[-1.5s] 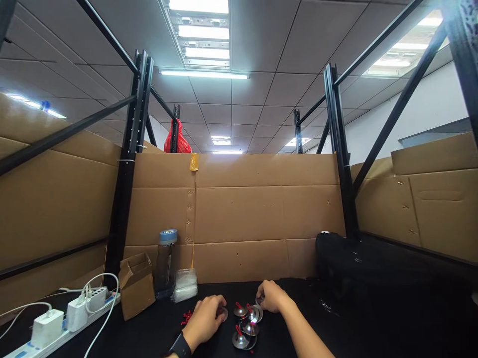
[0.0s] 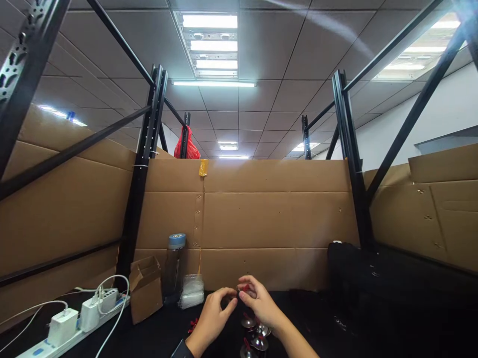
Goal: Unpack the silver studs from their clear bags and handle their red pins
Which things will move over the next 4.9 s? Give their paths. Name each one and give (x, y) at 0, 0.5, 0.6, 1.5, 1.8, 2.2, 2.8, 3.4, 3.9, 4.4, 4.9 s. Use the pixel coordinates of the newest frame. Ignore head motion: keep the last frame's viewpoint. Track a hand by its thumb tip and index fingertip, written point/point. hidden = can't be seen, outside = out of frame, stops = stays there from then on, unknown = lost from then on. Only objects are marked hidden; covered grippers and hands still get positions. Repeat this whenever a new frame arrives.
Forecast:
silver domed stud: (243, 291) (254, 287) (262, 291) hidden hidden hidden hidden hidden hidden hidden hidden
silver domed stud: hidden hidden hidden hidden hidden (241, 310) (238, 309) (246, 300) (260, 293) (269, 308) hidden
red pin: (238, 291) (226, 302) (215, 304) hidden hidden hidden hidden hidden hidden hidden hidden
red pin: hidden hidden hidden hidden hidden hidden hidden (236, 302) (213, 305) hidden hidden
left hand: (235, 298)/(237, 297) (219, 303)/(222, 305) (208, 305)/(210, 307) (264, 349)/(270, 353) (252, 337)/(257, 340) (241, 298)/(243, 303) (239, 296)/(242, 299) (238, 304)/(239, 308) (207, 309)/(212, 307) (250, 342)/(263, 334) (239, 330)/(249, 328)
right hand: (239, 295)/(239, 283) (249, 297)/(249, 283) (260, 303)/(258, 290) (271, 316)/(267, 310) (267, 304)/(261, 297) (245, 312)/(240, 304) (245, 305)/(239, 298) (240, 302)/(241, 290) (257, 301)/(256, 288) (270, 312)/(268, 309) (269, 308)/(266, 303)

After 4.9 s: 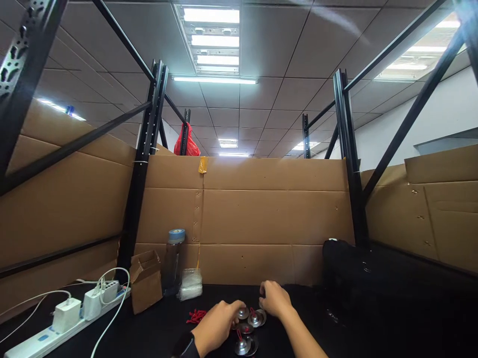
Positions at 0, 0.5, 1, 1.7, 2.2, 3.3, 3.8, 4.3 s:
silver domed stud: hidden (224, 323) (234, 296) (261, 290) (266, 297) hidden hidden hidden
silver domed stud: (244, 330) (244, 330) (244, 330) (244, 330) (245, 327) (240, 295) (243, 290) (265, 300)
red pin: hidden hidden (230, 292) (204, 299) hidden hidden hidden hidden
red pin: hidden hidden hidden hidden hidden (236, 293) (229, 295) (201, 312)
left hand: (236, 318)/(246, 317) (220, 321)/(231, 317) (230, 293)/(233, 284) (206, 304)/(211, 301) (243, 330)/(254, 324) (235, 299)/(236, 302) (225, 291)/(228, 293) (195, 313)/(197, 313)
right hand: (265, 299)/(262, 294) (252, 302)/(249, 296) (228, 311)/(228, 298) (256, 304)/(257, 288) (264, 306)/(263, 295) (237, 305)/(236, 285) (239, 302)/(238, 287) (265, 306)/(262, 295)

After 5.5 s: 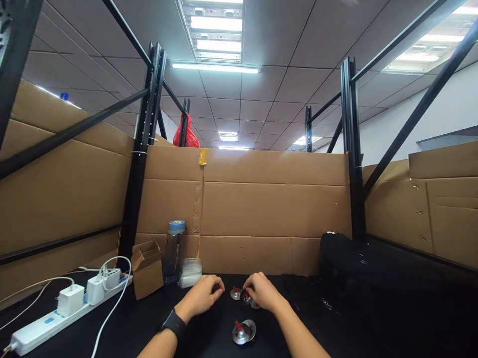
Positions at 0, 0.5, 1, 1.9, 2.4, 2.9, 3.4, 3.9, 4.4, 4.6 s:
silver domed stud: (248, 296) (234, 282) (235, 278) (263, 289) hidden hidden hidden hidden hidden hidden
silver domed stud: (255, 303) (255, 303) (255, 303) (255, 303) (257, 301) (234, 282) (232, 284) (253, 272) (262, 288) (262, 290)
red pin: (246, 293) (230, 281) (233, 280) (207, 290) hidden hidden hidden hidden hidden hidden
red pin: hidden hidden hidden (257, 303) (251, 296) (244, 288) (236, 280) (218, 283) (206, 301) hidden
left hand: (221, 291)/(224, 293) (231, 284)/(232, 286) (228, 284)/(229, 280) (207, 292)/(209, 293) (216, 292)/(218, 295) (230, 283)/(233, 283) (236, 283)/(233, 288) (213, 284)/(214, 289) (200, 301)/(200, 305) (203, 298)/(206, 292)
right hand: (249, 289)/(243, 289) (228, 283)/(230, 280) (228, 292)/(229, 272) (261, 290)/(260, 287) (266, 306)/(252, 296) (235, 288)/(235, 287) (236, 284)/(236, 277) (253, 270)/(253, 266) (265, 289)/(262, 289) (266, 288)/(261, 284)

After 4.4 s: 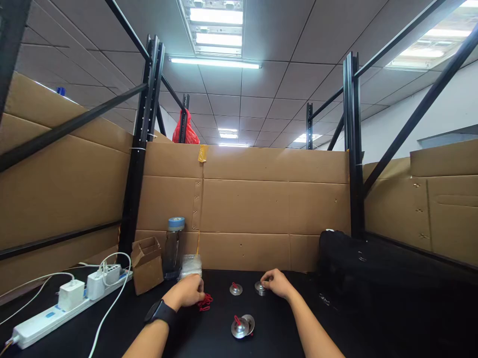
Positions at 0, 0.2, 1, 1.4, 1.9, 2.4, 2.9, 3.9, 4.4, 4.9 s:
silver domed stud: (235, 289) (235, 289) (241, 292) (238, 286) (227, 281) (231, 277) (228, 279) (259, 285) (261, 285) hidden
red pin: (234, 284) (234, 284) (236, 282) (238, 281) (231, 280) (236, 275) (226, 274) (203, 293) hidden hidden
left hand: (200, 296)/(200, 300) (203, 293)/(206, 287) (209, 299)/(213, 295) (221, 291)/(227, 291) (228, 281)/(232, 279) (235, 278)/(235, 278) (227, 276)/(227, 280) (200, 294)/(200, 293) (248, 346)/(255, 324) (249, 347)/(251, 328)
right hand: (264, 285)/(262, 285) (266, 284)/(260, 280) (242, 299)/(236, 295) (236, 280)/(236, 279) (229, 274)/(230, 273) (234, 269)/(237, 268) (227, 272)/(226, 266) (260, 296)/(259, 282) (262, 292)/(259, 282) (256, 283)/(256, 286)

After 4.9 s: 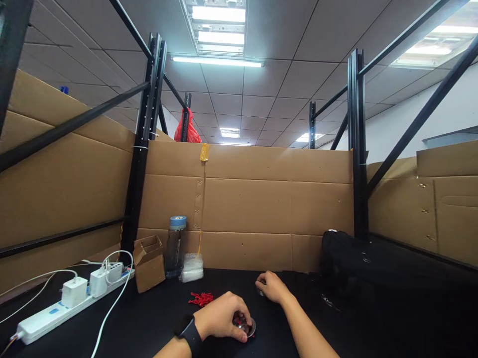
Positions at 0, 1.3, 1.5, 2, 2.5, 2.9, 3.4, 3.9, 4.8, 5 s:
silver domed stud: (240, 324) (237, 279) (233, 275) (263, 277) (261, 285) hidden hidden hidden hidden hidden
silver domed stud: (250, 326) (250, 326) (250, 326) (250, 326) (224, 332) (227, 309) (229, 290) (235, 273) (261, 268) (261, 286)
red pin: (238, 319) (232, 279) (231, 274) (205, 285) hidden hidden hidden hidden hidden hidden
red pin: hidden (220, 327) (220, 327) (220, 327) (225, 313) (228, 303) (229, 281) (231, 273) (206, 282) hidden
left hand: (251, 348)/(253, 328) (234, 285)/(237, 285) (233, 277)/(234, 278) (203, 290)/(207, 289) (225, 341)/(228, 328) (225, 308)/(231, 304) (230, 287)/(231, 283) (230, 278)/(232, 277) (210, 290)/(210, 282) (212, 288)/(212, 282)
right hand: (258, 283)/(258, 286) (239, 281)/(236, 272) (231, 288)/(229, 270) (258, 284)/(258, 273) (260, 294)/(259, 284) (252, 288)/(249, 277) (228, 304)/(228, 290) (232, 284)/(232, 267) (263, 278)/(259, 265) (262, 290)/(258, 282)

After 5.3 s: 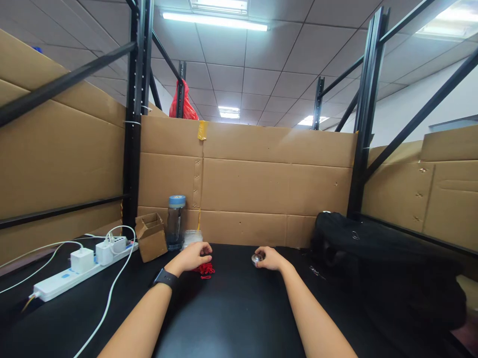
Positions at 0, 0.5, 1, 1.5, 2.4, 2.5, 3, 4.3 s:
silver domed stud: (257, 259) hidden hidden hidden hidden (255, 259) (257, 258) (231, 245)
red pin: hidden hidden hidden hidden hidden hidden (212, 273) (224, 246)
left hand: (211, 258)/(211, 255) (220, 261)/(221, 260) (233, 289)/(240, 274) (233, 289)/(240, 274) (232, 289)/(240, 274) (229, 288)/(238, 266) (206, 280)/(209, 275) (226, 247)/(228, 248)
right hand: (257, 265)/(254, 255) (248, 258)/(248, 251) (250, 261)/(248, 254) (252, 265)/(248, 257) (252, 265)/(248, 257) (253, 266)/(249, 255) (258, 265)/(254, 254) (227, 255)/(230, 240)

